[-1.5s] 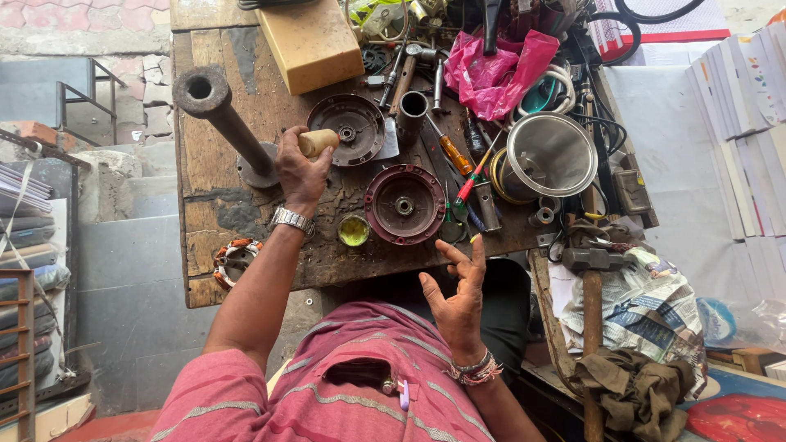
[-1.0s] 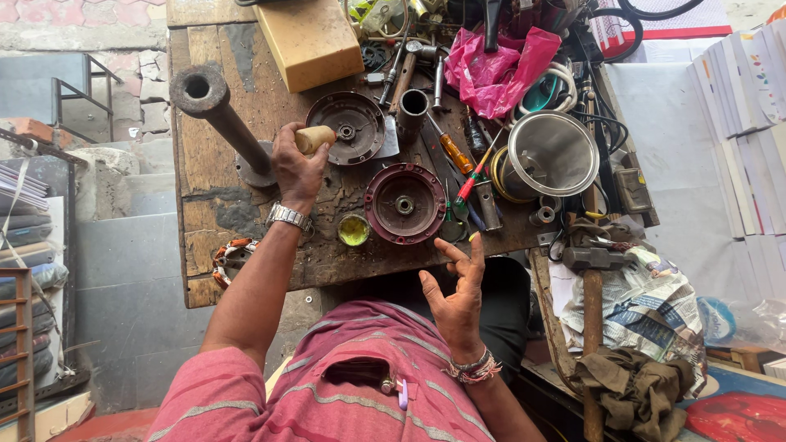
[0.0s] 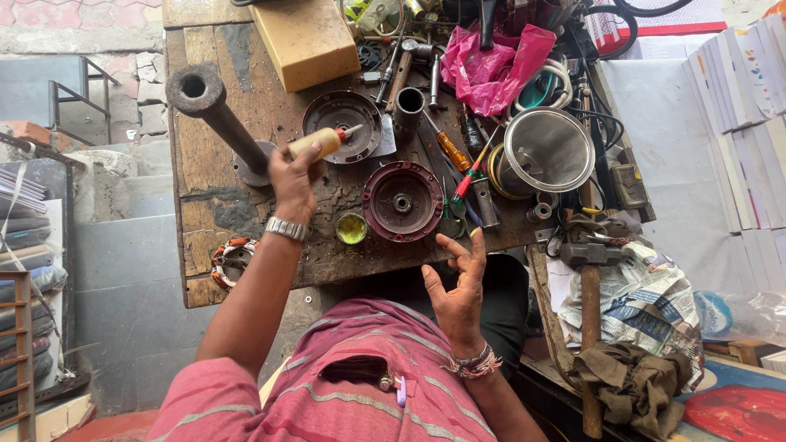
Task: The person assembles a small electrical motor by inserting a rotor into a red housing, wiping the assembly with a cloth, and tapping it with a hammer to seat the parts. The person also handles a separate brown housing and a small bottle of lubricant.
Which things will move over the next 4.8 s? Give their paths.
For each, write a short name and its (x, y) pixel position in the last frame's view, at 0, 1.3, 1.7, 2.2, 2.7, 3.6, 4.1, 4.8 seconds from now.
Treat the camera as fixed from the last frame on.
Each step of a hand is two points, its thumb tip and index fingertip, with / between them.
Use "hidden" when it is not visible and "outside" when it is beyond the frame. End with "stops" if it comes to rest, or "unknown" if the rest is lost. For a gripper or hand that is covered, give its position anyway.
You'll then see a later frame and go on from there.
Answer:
small lubricant bottle with red nozzle: (318, 144) (520, 224) stops
round brown motor housing: (343, 125) (339, 123) (315, 105) (318, 114) (333, 148) (403, 199) (405, 195) (406, 190)
left hand: (319, 135)/(305, 132) (323, 127)/(322, 136) (302, 122)/(289, 118) (298, 111)/(295, 111) (317, 175)/(306, 163) (381, 232)/(370, 186) (382, 229)/(372, 184) (384, 228)/(375, 176)
right hand: (425, 268)/(479, 229) (528, 228)/(596, 219) (478, 253)/(525, 228) (452, 275)/(494, 245) (443, 250)/(446, 227) (430, 214)/(415, 194) (421, 215)/(423, 186) (397, 229)/(406, 187)

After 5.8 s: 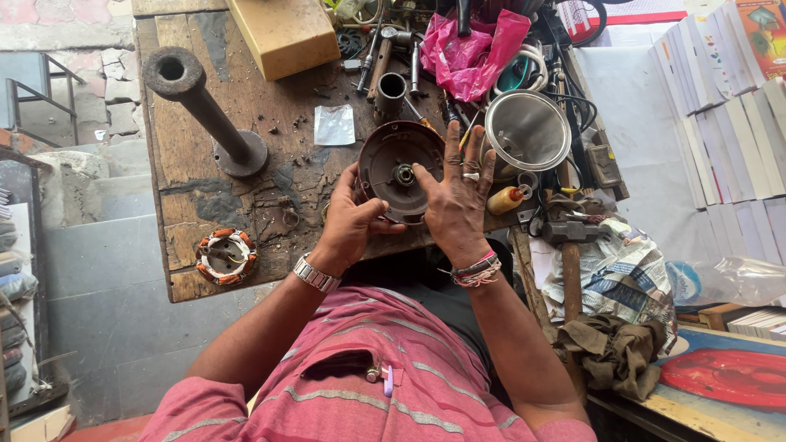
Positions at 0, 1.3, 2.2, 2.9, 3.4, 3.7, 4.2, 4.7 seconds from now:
round brown motor housing: (402, 171) (407, 168) (404, 195) (404, 180) stops
left hand: (384, 204)/(370, 160) (383, 203)/(371, 156) (366, 194)/(384, 176) (377, 182)/(383, 166) (379, 181)/(383, 166) (382, 182)/(385, 166) (385, 193)/(380, 172) (387, 205)/(380, 173)
right hand: (433, 180)/(415, 168) (442, 188)/(416, 166) (445, 178)/(475, 119) (433, 190)/(413, 173) (430, 194)/(413, 166) (431, 189)/(416, 165) (456, 176)/(427, 162) (453, 173)/(419, 168)

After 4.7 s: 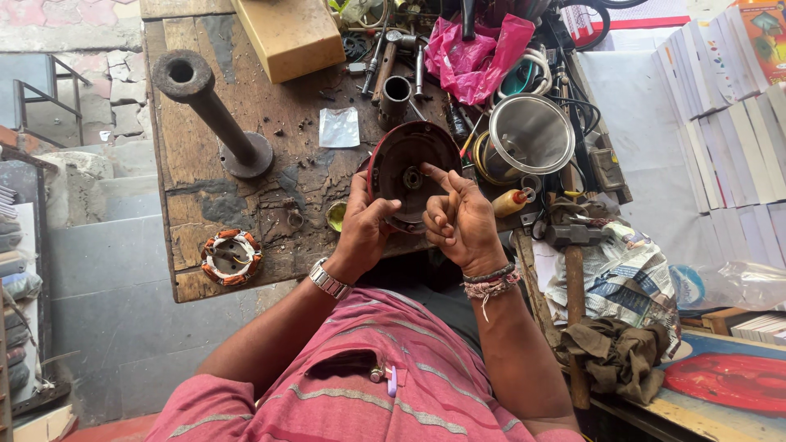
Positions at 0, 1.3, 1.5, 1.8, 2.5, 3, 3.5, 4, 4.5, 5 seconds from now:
round brown motor housing: (413, 176) (406, 166) (406, 165) (413, 168) (411, 166) (410, 173) (306, 146) (396, 175) (406, 179) (413, 182)
left hand: (392, 203)/(385, 172) (383, 196)/(379, 164) (385, 198)/(382, 166) (389, 195)/(388, 161) (387, 197)/(386, 165) (385, 199)/(384, 169) (302, 159)/(289, 153) (374, 201)/(368, 172) (384, 212)/(380, 177) (390, 213)/(387, 173)
right hand: (458, 172)/(424, 167) (403, 212)/(419, 157) (400, 213)/(414, 161) (410, 209)/(419, 161) (410, 225)/(417, 178) (412, 224)/(420, 186) (508, 215)/(441, 199) (410, 221)/(421, 181) (391, 227)/(410, 183) (444, 199)/(430, 178)

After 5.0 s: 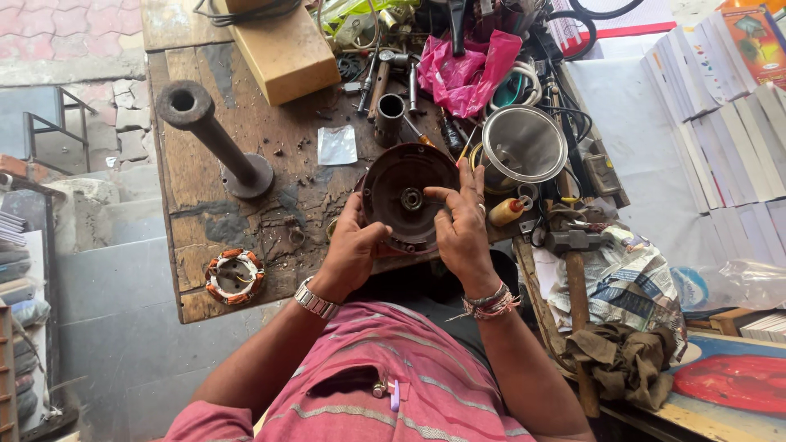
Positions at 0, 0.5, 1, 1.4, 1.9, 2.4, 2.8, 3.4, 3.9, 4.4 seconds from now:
round brown motor housing: (411, 196) (417, 198) (415, 199) (411, 194) (337, 168) (320, 145) stops
olive-brown cloth rag: (619, 366) (619, 366) (619, 366) (619, 366) (619, 366) (619, 366) (604, 339) (437, 234) (386, 201) (382, 214)
left hand: (389, 228)/(384, 189) (396, 230)/(391, 193) (399, 232)/(392, 199) (393, 230)/(385, 187) (329, 183)/(316, 170) (307, 160)/(312, 164) (367, 206)/(368, 194) (419, 220)/(439, 211) (364, 188)/(396, 188) (371, 193)/(388, 191)
right hand: (441, 212)/(427, 192) (438, 212)/(423, 191) (402, 222)/(431, 182) (400, 241)/(418, 189) (446, 249)/(447, 210) (538, 264)/(565, 244) (606, 348)/(644, 312) (428, 262)/(443, 216) (397, 249)/(403, 222) (400, 238)/(402, 233)

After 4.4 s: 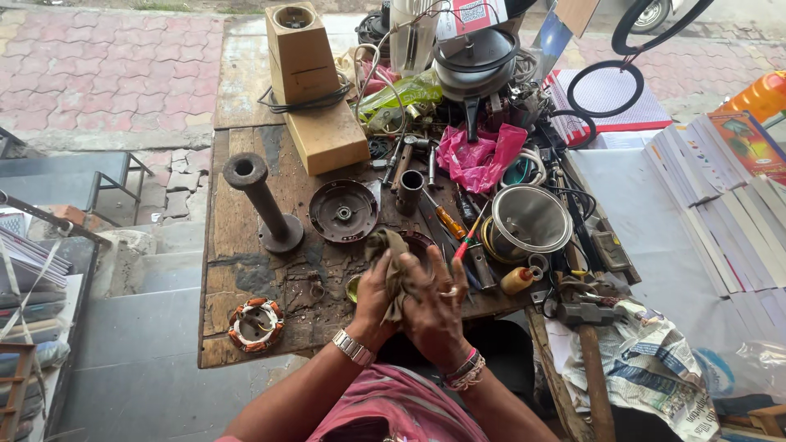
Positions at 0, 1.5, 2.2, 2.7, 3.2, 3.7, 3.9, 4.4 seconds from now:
olive-brown cloth rag: (391, 270) (412, 248) (419, 293) (409, 299) (471, 313) outside stops
left hand: (383, 252)/(398, 251) (382, 231)/(390, 225) (407, 274)/(414, 271) (401, 268)/(421, 270) (406, 276)/(410, 267) (352, 238)/(349, 226) (354, 250)/(352, 254) (366, 305)/(347, 245)
right hand: (406, 294)/(408, 289) (424, 275)/(389, 279) (396, 308)/(403, 301) (404, 313)/(404, 276) (478, 327)/(486, 316) (598, 400)/(617, 379) (501, 375)/(511, 349) (435, 388)/(437, 363)

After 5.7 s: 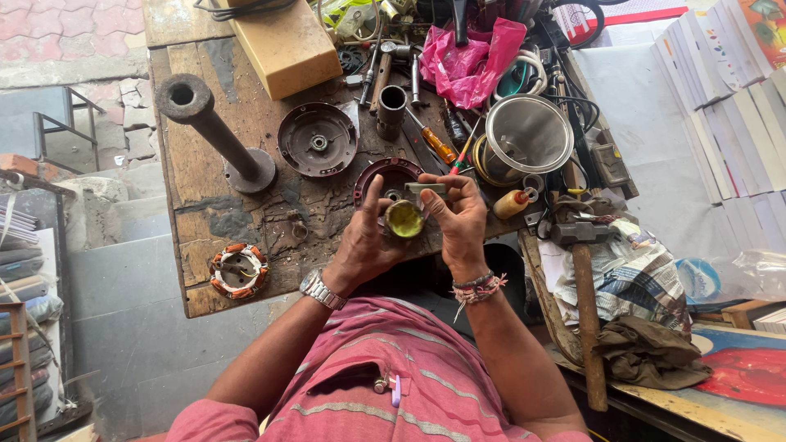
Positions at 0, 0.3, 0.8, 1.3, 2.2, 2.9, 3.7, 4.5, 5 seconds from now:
olive-brown cloth rag: (645, 352) (645, 352) (645, 352) (645, 352) (645, 352) (645, 352) hidden (433, 231) (428, 243)
small tin of yellow-green grease: (404, 220) (399, 218) (400, 218) (397, 219) (455, 107) (440, 100) stops
round grey-green tin lid: (425, 190) (408, 205) (408, 208) (401, 209) (457, 95) (442, 89) stops
left hand: (406, 244)/(372, 176) (410, 241)/(373, 170) (410, 241)/(383, 169) (409, 240)/(371, 164) (463, 123)/(439, 70) (392, 236)/(385, 203) (434, 244)/(446, 221) (420, 226)/(438, 220) (435, 242)/(437, 244)
right hand: (424, 195)/(437, 179) (402, 227)/(415, 211) (403, 229)/(406, 211) (402, 242)/(413, 210) (462, 268)/(477, 242) (608, 278)/(640, 264) unknown

